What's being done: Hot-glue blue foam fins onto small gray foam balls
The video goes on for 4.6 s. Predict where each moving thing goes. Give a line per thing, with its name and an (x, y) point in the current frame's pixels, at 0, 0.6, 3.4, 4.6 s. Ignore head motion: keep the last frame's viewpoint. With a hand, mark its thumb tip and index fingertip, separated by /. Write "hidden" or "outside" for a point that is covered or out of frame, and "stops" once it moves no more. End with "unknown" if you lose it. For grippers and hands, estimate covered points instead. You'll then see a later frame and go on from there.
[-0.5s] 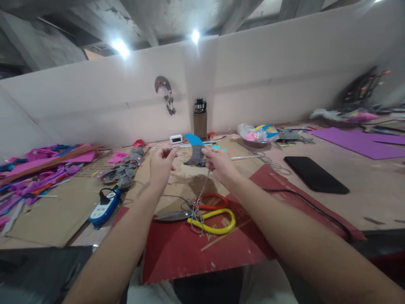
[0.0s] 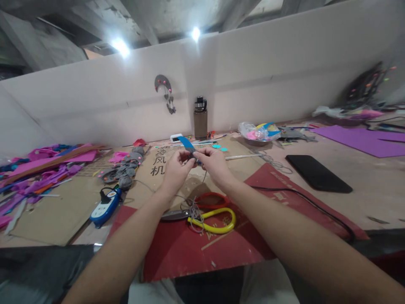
blue foam crescent partly wrapped in gray yarn: (190, 149) (188, 150) (173, 148) (171, 147)
gray yarn strand: (195, 203) (194, 204) (181, 202) (180, 201)
left hand: (197, 159)/(190, 155) (191, 153)/(184, 153) (175, 149)/(172, 152) (172, 149)/(168, 151)

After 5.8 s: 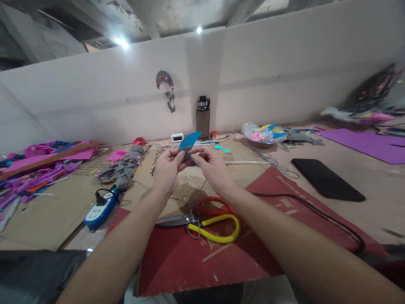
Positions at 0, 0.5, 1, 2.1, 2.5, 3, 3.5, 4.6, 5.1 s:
blue foam crescent partly wrapped in gray yarn: (187, 149) (187, 149) (187, 150) (190, 151) (192, 150) (192, 151) (192, 152) (191, 154) (194, 158)
gray yarn strand: (193, 205) (192, 206) (192, 206) (206, 205) (208, 202) stops
left hand: (186, 151)/(182, 152) (184, 151)/(182, 151) (182, 150)/(182, 150) (184, 151)/(183, 151) (184, 152)/(185, 151) (185, 152)/(185, 152) (184, 152)/(184, 153) (185, 153)/(188, 153) (195, 160)/(195, 157)
right hand: (193, 155)/(191, 154) (194, 157)/(185, 155) (195, 158)/(185, 154) (200, 149)/(200, 151) (200, 148)/(200, 149) (199, 150)/(202, 153) (200, 151)/(203, 155) (197, 153)/(199, 157) (194, 156)/(192, 158)

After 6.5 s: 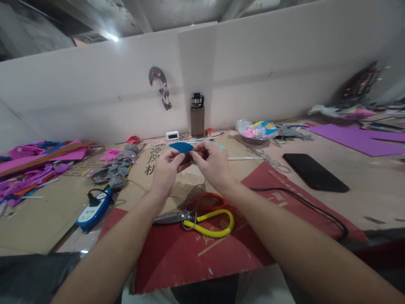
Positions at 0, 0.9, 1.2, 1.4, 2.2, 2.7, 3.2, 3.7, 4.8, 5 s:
gray yarn strand: (199, 194) (205, 187) (206, 187) (206, 187) (204, 187) (204, 188) (205, 188) (204, 189) stops
left hand: (187, 154)/(183, 157) (182, 154)/(175, 157) (181, 153)/(176, 154) (181, 154)/(178, 153) (179, 151)/(180, 149) (178, 150)/(179, 150) (181, 150)/(178, 152) (194, 157)/(184, 152) (191, 156)/(187, 152) (189, 154)/(187, 153)

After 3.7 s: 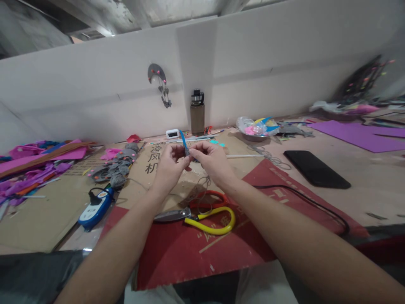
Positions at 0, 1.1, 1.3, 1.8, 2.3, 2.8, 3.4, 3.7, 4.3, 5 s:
blue foam crescent partly wrapped in gray yarn: (185, 147) (189, 146) (190, 146) (191, 146) (191, 147) (163, 138) (169, 143) stops
blue hot glue gun: hidden hidden hidden hidden hidden (198, 159) (212, 151) (208, 132) (191, 144) (193, 143)
gray yarn strand: (204, 187) (202, 187) (203, 189) (203, 190) (202, 191) (180, 176) (180, 183) (177, 181) stops
left hand: (194, 155)/(184, 150) (191, 154)/(187, 150) (189, 152)/(187, 151) (185, 150)/(182, 150) (185, 150)/(180, 151) (158, 140)/(154, 143) (164, 145)/(161, 147) (162, 145)/(158, 149) (165, 147)/(162, 149) (165, 146)/(162, 149)
right hand: (191, 149)/(190, 153) (191, 151)/(188, 152) (191, 153)/(187, 154) (191, 153)/(187, 154) (189, 154)/(185, 155) (195, 147)/(203, 156) (210, 162)/(212, 162) (205, 148)/(206, 140) (187, 157)/(187, 156) (189, 156)/(190, 155)

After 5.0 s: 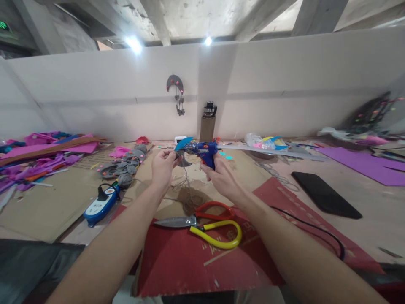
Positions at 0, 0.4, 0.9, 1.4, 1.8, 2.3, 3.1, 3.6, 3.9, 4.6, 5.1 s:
blue foam crescent partly wrapped in gray yarn: (180, 149) (179, 148) (181, 147) (188, 152) (193, 152) (200, 154) (200, 156) (199, 158) (197, 155) stops
blue hot glue gun: (207, 151) (208, 150) (216, 151) (208, 168) stops
gray yarn strand: (186, 183) (187, 183) (187, 183) (187, 178) (206, 181) (214, 182) (217, 183) (216, 183) (212, 185) (202, 191) (203, 188)
left hand: (178, 151)/(175, 153) (178, 151)/(174, 153) (177, 149)/(173, 151) (184, 154)/(182, 153) (189, 153)/(186, 154) (194, 154)/(189, 156) (194, 156)/(191, 157) (195, 157)/(192, 156) (192, 156)/(190, 154) (193, 155)/(190, 154) (189, 153)/(188, 152)
right hand: (202, 163)/(202, 163) (204, 162)/(205, 162) (210, 162)/(212, 161) (196, 163)/(201, 159) (201, 157)/(203, 161) (208, 153)/(205, 156) (206, 155)/(207, 158) (206, 157)/(210, 160) (203, 158)/(206, 163) (198, 166)/(191, 166) (201, 165)/(194, 163)

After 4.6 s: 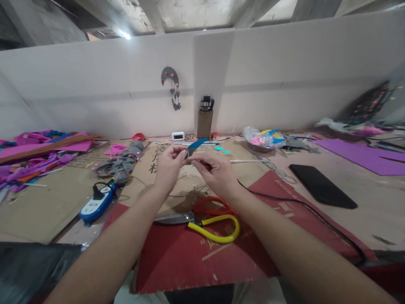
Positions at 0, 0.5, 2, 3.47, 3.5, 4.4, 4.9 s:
gray yarn strand: (199, 187) (200, 184) (215, 179) (207, 174) stops
right hand: (194, 162)/(187, 162) (197, 160)/(190, 159) (204, 151)/(204, 154) (199, 154)/(199, 158) stops

